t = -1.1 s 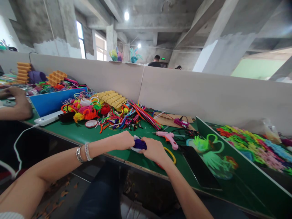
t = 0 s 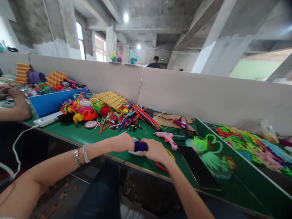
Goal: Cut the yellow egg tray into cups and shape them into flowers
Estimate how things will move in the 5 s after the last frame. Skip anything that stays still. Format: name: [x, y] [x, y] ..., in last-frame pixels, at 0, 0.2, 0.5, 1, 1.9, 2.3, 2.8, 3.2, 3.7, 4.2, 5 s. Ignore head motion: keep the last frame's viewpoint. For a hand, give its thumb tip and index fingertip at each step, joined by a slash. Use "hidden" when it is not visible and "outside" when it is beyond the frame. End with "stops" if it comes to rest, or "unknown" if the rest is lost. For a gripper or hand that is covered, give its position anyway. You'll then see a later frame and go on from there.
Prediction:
left hand: [132, 147]/[128, 150] [132, 147]/[128, 150] [128, 153]/[130, 150] [128, 145]/[132, 151] [131, 145]/[132, 151] [130, 147]/[130, 150] [131, 147]/[131, 150] [131, 148]/[132, 150] [129, 148]/[128, 148] [129, 148]/[128, 148] [130, 143]/[127, 145]

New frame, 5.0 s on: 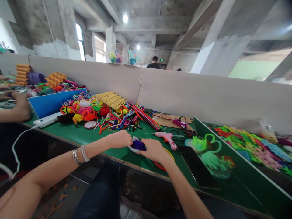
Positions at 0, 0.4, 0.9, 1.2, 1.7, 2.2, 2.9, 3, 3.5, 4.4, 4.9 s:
left hand: [129, 143]/[127, 145] [129, 143]/[127, 146] [129, 152]/[128, 147] [128, 146]/[126, 147] [129, 146]/[126, 148] [129, 154]/[128, 150] [129, 147]/[126, 149] [129, 146]/[126, 149] [130, 145]/[126, 148] [130, 150]/[126, 150] [131, 152]/[129, 150]

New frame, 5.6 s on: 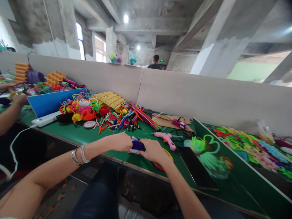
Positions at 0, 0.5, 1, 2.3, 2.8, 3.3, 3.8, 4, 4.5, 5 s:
left hand: [128, 150]/[127, 149] [128, 144]/[125, 147] [128, 150]/[127, 149] [130, 143]/[125, 146] [125, 148]/[128, 148] [128, 142]/[127, 146] [125, 150]/[127, 148] [126, 147]/[125, 148] [128, 145]/[125, 147] [126, 147]/[127, 148]

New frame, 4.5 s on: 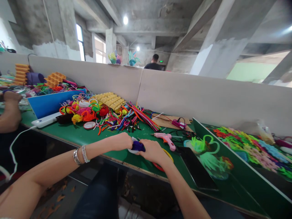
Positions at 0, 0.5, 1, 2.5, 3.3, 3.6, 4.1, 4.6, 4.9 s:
left hand: [128, 146]/[125, 148] [126, 148]/[127, 148] [128, 147]/[126, 148] [131, 155]/[128, 152] [127, 149]/[125, 151] [129, 146]/[125, 149] [127, 145]/[124, 147] [128, 143]/[124, 146] [125, 151]/[128, 149]

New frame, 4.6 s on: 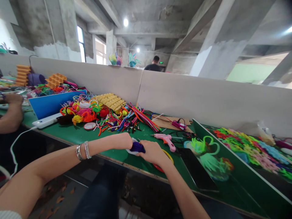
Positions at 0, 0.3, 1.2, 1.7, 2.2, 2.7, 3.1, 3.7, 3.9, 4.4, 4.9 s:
purple and white pipe-cleaner swan: [136, 148] [136, 147] [136, 148] [137, 148] [137, 143] [137, 143] [133, 143] [132, 148] [134, 150] stops
left hand: [128, 144]/[124, 147] [125, 152]/[127, 150] [129, 143]/[124, 146] [131, 144]/[126, 147] [120, 142]/[121, 134] [126, 151]/[124, 138] [131, 139]/[133, 138] [135, 150]/[133, 141] [136, 154]/[134, 142] [136, 152]/[135, 143] [137, 155]/[134, 143]
right hand: [137, 154]/[139, 147] [137, 154]/[139, 147] [137, 154]/[139, 147] [138, 153]/[140, 147] [137, 150]/[138, 145] [137, 149]/[137, 141] [136, 151]/[134, 141] [138, 140]/[137, 135] [134, 142]/[134, 139] [137, 139]/[137, 139] [136, 140]/[137, 141]

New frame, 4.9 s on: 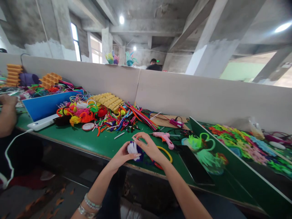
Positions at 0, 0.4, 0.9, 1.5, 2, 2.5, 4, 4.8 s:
purple and white pipe-cleaner swan: [135, 151] [135, 151] [134, 148] [129, 144] [121, 145] [114, 136] hidden [101, 119]
left hand: [137, 154]/[134, 142] [137, 154]/[134, 143] [135, 151]/[133, 141] [123, 137]/[126, 135] [124, 145]/[129, 138] [111, 133]/[117, 131] unknown
right hand: [137, 140]/[137, 141] [135, 141]/[139, 144] [145, 135]/[141, 134] [147, 136]/[139, 134] [148, 134]/[140, 133] [146, 134]/[142, 131] [139, 144]/[136, 146] [139, 146]/[136, 148]

